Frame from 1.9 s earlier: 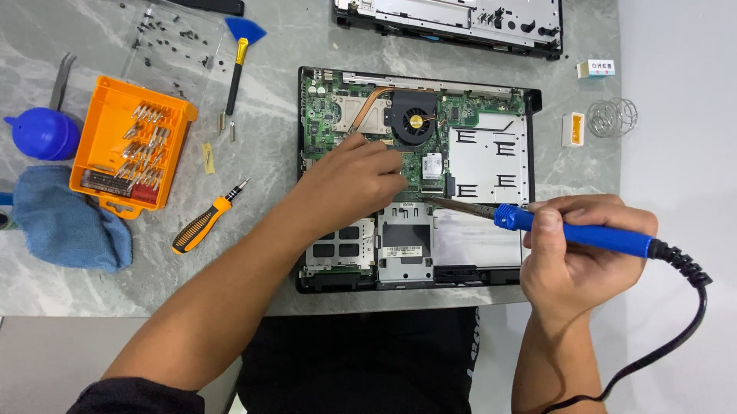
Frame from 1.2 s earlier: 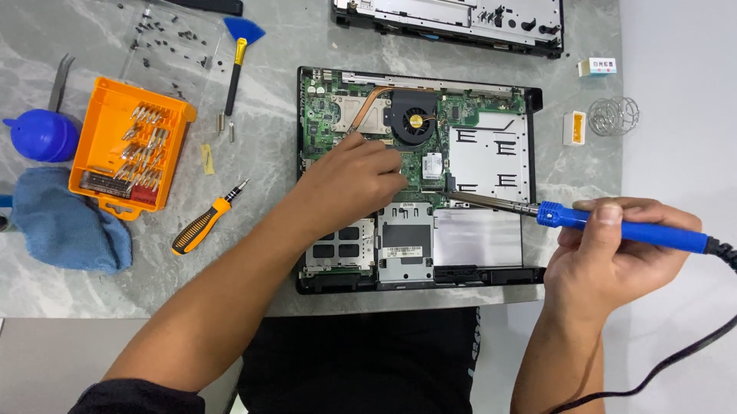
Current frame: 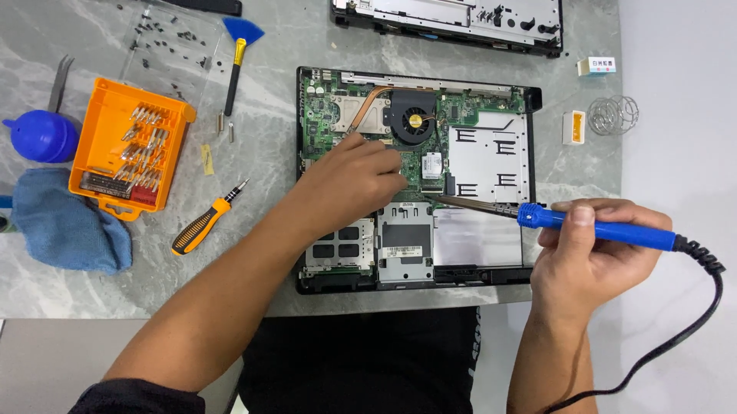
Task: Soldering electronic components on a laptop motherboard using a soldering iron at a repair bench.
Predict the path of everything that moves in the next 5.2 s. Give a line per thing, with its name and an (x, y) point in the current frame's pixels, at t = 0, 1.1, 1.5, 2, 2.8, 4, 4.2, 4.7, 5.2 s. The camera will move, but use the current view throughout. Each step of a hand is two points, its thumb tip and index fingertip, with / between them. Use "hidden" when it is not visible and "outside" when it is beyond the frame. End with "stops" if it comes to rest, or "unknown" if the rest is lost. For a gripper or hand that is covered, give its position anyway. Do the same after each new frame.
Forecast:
blue soldering iron: (552, 220) (535, 224) (536, 222) (535, 222) (535, 221) (533, 221) (534, 221) stops
right hand: (587, 204)/(608, 214) (564, 209)/(592, 222) (567, 206)/(594, 220) (567, 206)/(594, 220) (565, 205)/(594, 218) (561, 205)/(590, 218) (562, 205)/(590, 218) (562, 205)/(592, 218) (571, 205)/(601, 216)

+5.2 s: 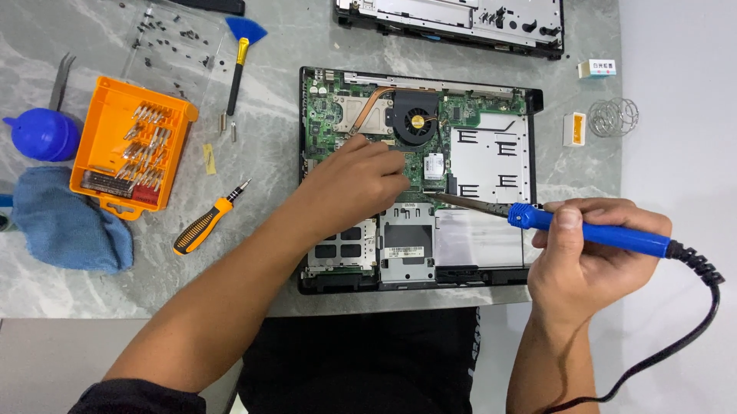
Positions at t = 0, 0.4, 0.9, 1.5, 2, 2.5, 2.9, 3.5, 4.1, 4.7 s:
blue soldering iron: (541, 220) (534, 220) (537, 220) (537, 222) (543, 223) (545, 217) (546, 217) (543, 218) (602, 235) (664, 284)
left hand: (380, 175)/(377, 195) (384, 176)/(378, 191) (382, 185)/(387, 195) (381, 184)/(388, 194) (381, 185)/(388, 194) (380, 181)/(384, 193) (381, 182)/(385, 193) (382, 182)/(387, 192) (389, 176)/(393, 186) (289, 171)/(293, 168)
right hand: (574, 206)/(603, 217) (562, 203)/(591, 215) (566, 204)/(595, 217) (568, 204)/(594, 217) (576, 207)/(603, 220) (576, 198)/(600, 211) (579, 200)/(601, 211) (577, 200)/(599, 210) (651, 227)/(668, 241) outside/(705, 294)

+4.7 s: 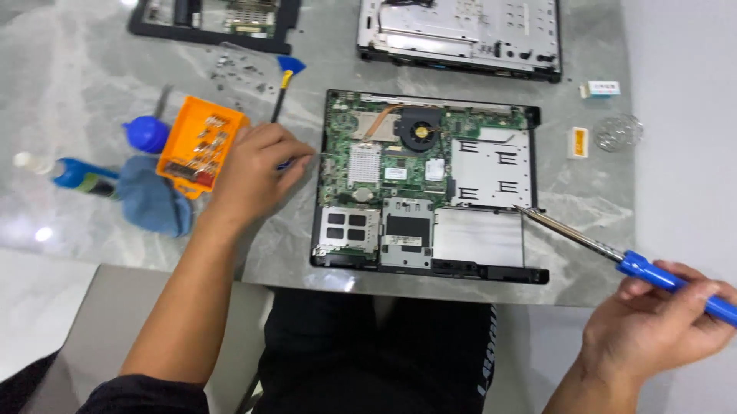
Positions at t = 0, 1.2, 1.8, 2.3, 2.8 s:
blue soldering iron: (647, 271) (538, 243) (524, 231) (556, 237) (586, 242)
small solder wire spool: (283, 164) hidden hidden hidden (252, 234)
left hand: (307, 158)/(309, 155) (263, 203)/(263, 203) (275, 212)/(279, 207) (269, 210)/(270, 210) (262, 233)/(253, 221)
right hand: (715, 283)/(691, 283) (571, 256)/(586, 259) (562, 251)/(566, 243) (593, 257)/(584, 240) (629, 260)/(625, 254)

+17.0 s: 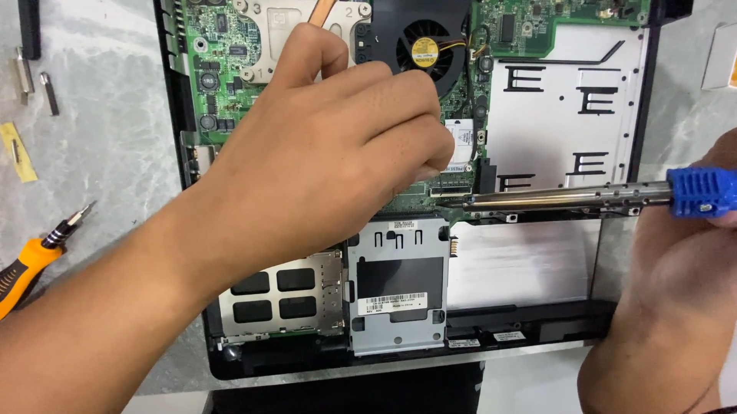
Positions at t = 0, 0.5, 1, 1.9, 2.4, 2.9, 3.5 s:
blue soldering iron: hidden hidden (711, 192) (711, 193) (711, 193) (703, 190) outside
left hand: (409, 113)/(416, 155) (402, 113)/(417, 155) (408, 115)/(418, 157) (412, 117)/(419, 160) (415, 116)/(417, 159) (428, 93)/(428, 140) (87, 344)/(74, 328)

